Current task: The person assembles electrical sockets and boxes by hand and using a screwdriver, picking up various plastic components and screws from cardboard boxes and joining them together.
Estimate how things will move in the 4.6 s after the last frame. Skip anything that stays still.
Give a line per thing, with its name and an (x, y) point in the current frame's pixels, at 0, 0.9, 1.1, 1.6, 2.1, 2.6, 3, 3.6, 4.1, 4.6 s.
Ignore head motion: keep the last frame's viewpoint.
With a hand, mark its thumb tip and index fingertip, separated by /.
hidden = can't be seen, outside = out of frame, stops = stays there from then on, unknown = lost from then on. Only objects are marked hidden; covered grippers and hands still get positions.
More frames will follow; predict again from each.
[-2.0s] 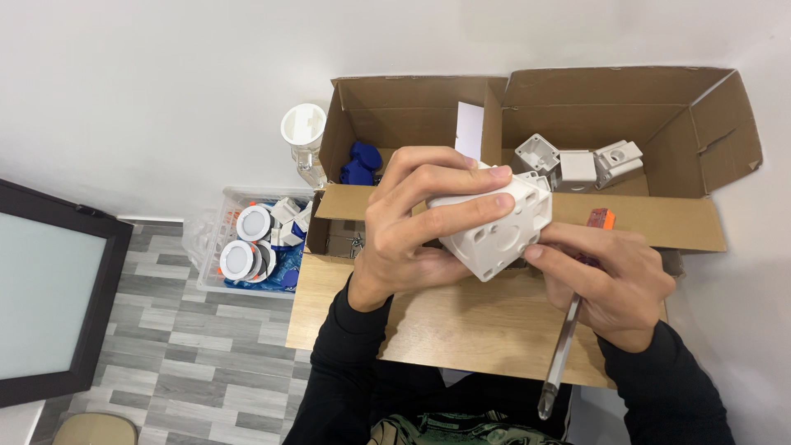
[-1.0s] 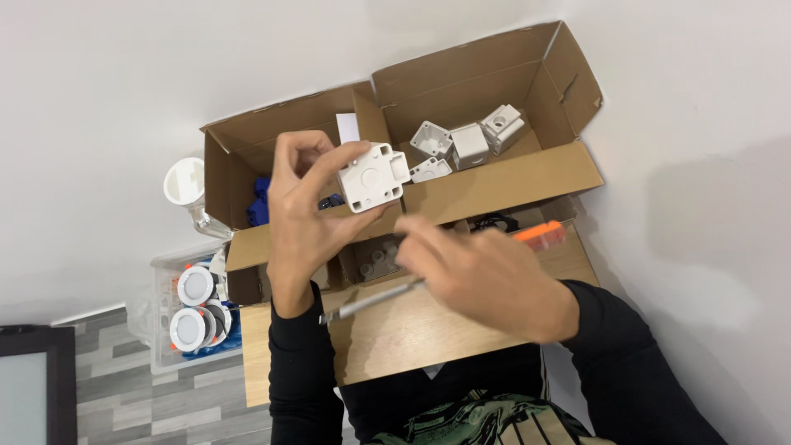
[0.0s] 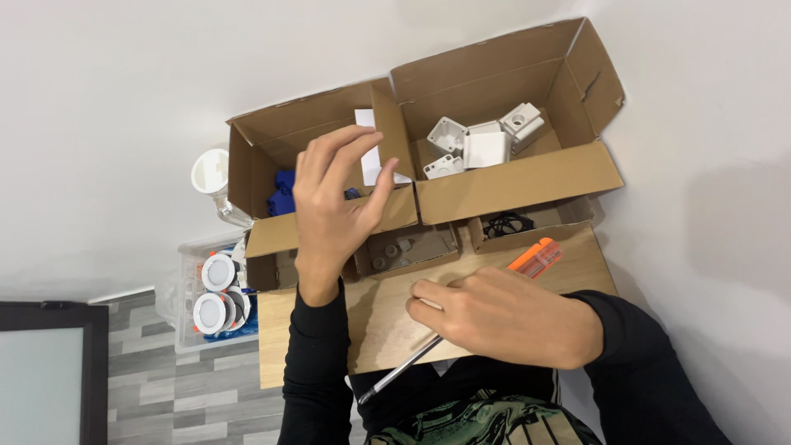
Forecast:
orange-handled screwdriver: (455, 325) (454, 319) (472, 301) (548, 267) (538, 267) (514, 270) (522, 268) stops
white socket with blue lid: hidden (255, 263) (255, 263) (258, 258) (242, 270) (198, 333) (358, 359) (422, 319) (425, 303) (433, 306)
small translucent plastic cap: hidden hidden hidden hidden hidden hidden hidden (405, 324) (417, 307) hidden
left hand: (389, 156)/(379, 141) (216, 266)/(206, 263) (252, 271)/(237, 270) (272, 268)/(253, 250) (256, 275)/(236, 263) (208, 338)/(187, 323) (364, 371)/(352, 338) (423, 324)/(429, 309) (436, 309)/(418, 301) (432, 310)/(436, 305)
right hand: (461, 296)/(443, 316) (419, 351)/(406, 341) (428, 329)/(416, 317) (498, 269)/(493, 267) (489, 273)/(488, 269) (486, 284)/(486, 285) (426, 368)/(417, 329) (429, 336)/(421, 300) (430, 323)/(422, 290) (429, 322)/(426, 290)

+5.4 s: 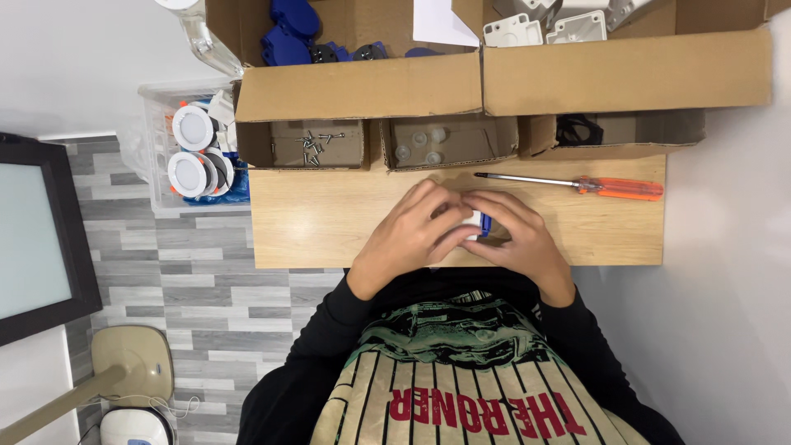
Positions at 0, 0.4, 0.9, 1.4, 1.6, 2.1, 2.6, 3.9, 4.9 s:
orange-handled screwdriver: (572, 184) (572, 184) (572, 184) (572, 184) (572, 184) (572, 184) (572, 184) (577, 231) (564, 239)
white socket with blue lid: (468, 224) (470, 224) (466, 222) (465, 222) (465, 223) (466, 222) (467, 223) (441, 210) (443, 210)
small translucent plastic cap: hidden hidden (421, 201) (371, 217) (392, 192) (418, 154) hidden hidden hidden
left hand: (475, 227)/(474, 214) (459, 230)/(477, 229) (431, 211)/(422, 213) (357, 197)/(386, 208) (401, 194)/(398, 186) (427, 165)/(434, 159) (461, 222)/(466, 217) (462, 227)/(462, 201) (461, 229)/(462, 201)
right hand: (459, 235)/(467, 200) (457, 236)/(465, 199) (458, 237)/(463, 199) (460, 239)/(465, 202) (460, 240)/(465, 202) (460, 238)/(465, 201) (465, 246)/(474, 201) (643, 233)/(643, 229) (602, 252)/(616, 241)

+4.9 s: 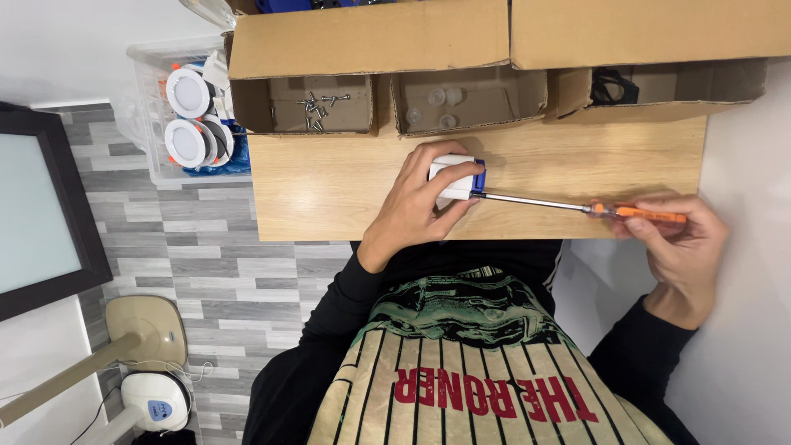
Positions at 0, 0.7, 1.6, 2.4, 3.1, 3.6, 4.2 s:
right hand: (626, 221)/(643, 210) (624, 219)/(636, 207) (620, 226)/(640, 210) (616, 230)/(641, 206) (629, 225)/(651, 209) (636, 209)/(642, 201) (647, 201)/(636, 202)

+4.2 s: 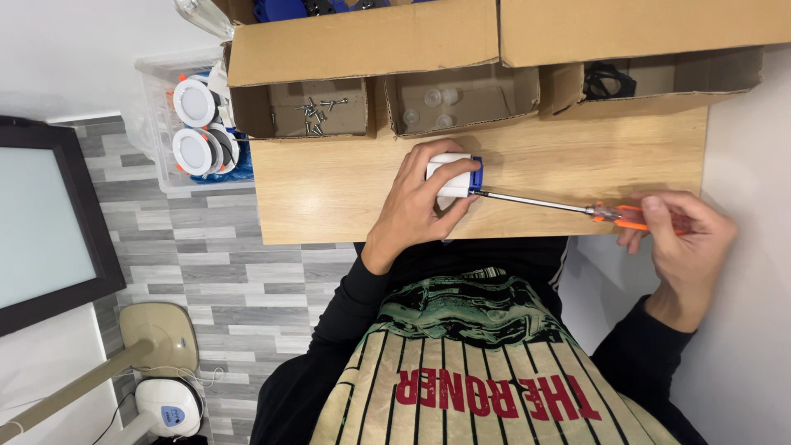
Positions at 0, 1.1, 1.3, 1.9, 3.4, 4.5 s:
orange-handled screwdriver: (586, 211) (590, 210) (592, 208) (599, 210) (622, 196) (593, 201)
left hand: (476, 192)/(475, 163) (478, 192)/(477, 162) (478, 192)/(477, 162) (484, 194)/(480, 163) (478, 207)/(460, 150) (476, 204)/(467, 178)
right hand: (647, 197)/(637, 198) (631, 224)/(652, 207) (629, 230)/(647, 197) (641, 228)/(668, 215) (687, 219)/(700, 203) (667, 204)/(670, 198)

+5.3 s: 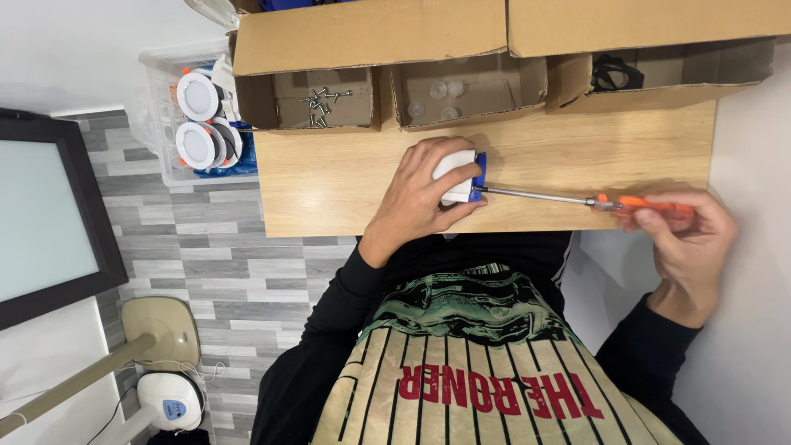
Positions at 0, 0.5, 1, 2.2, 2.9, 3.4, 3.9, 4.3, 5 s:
left hand: (486, 201)/(478, 171) (485, 201)/(478, 172) (486, 201)/(478, 171) (489, 205)/(478, 172) (473, 194)/(477, 171) (473, 193)/(478, 160) (473, 195)/(473, 143) stops
right hand: (637, 212)/(650, 203) (642, 198)/(632, 196) (628, 226)/(652, 199) (632, 218)/(651, 201) (637, 214)/(654, 201) (649, 189)/(639, 190) (628, 223)/(657, 202) (643, 195)/(645, 202) (637, 205)/(644, 199)

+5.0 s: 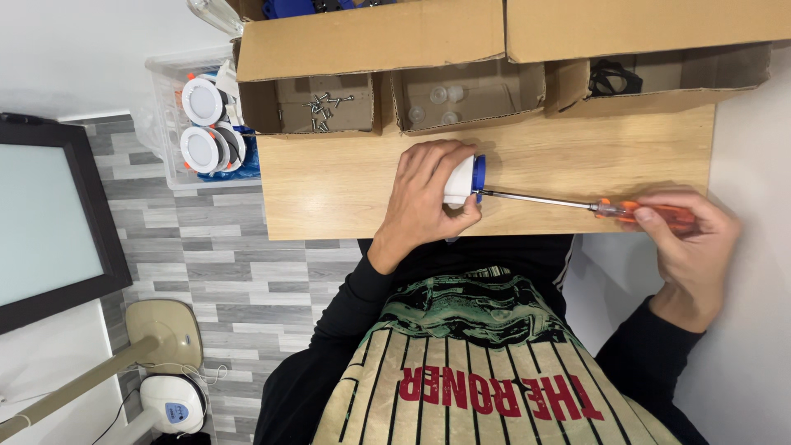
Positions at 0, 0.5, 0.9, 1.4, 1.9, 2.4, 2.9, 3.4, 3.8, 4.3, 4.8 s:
orange-handled screwdriver: (593, 206) (599, 203) (597, 203) (610, 200) (635, 175) (611, 197) (611, 205) (599, 207) (598, 208) (592, 209) (586, 216)
small metal screw: (478, 193) (478, 188) (427, 161) (339, 113) hidden hidden hidden hidden hidden hidden hidden
left hand: (474, 196)/(472, 150) (482, 191)/(474, 150) (466, 193)/(464, 187) (341, 113)/(332, 121) (459, 199)/(445, 171) (480, 209)/(466, 161) (481, 207)/(464, 195) (480, 204)/(481, 188) (480, 204)/(488, 188) (474, 204)/(489, 189) (473, 203)/(488, 189)
right hand: (637, 206)/(643, 201) (644, 217)/(663, 210) (652, 216)/(671, 210) (676, 216)/(685, 203) (694, 201)/(705, 192) (696, 194)/(694, 192) (699, 205)/(698, 200) (682, 211)/(684, 203) (678, 208)/(674, 199) (648, 219)/(661, 206) (641, 207)/(633, 203)

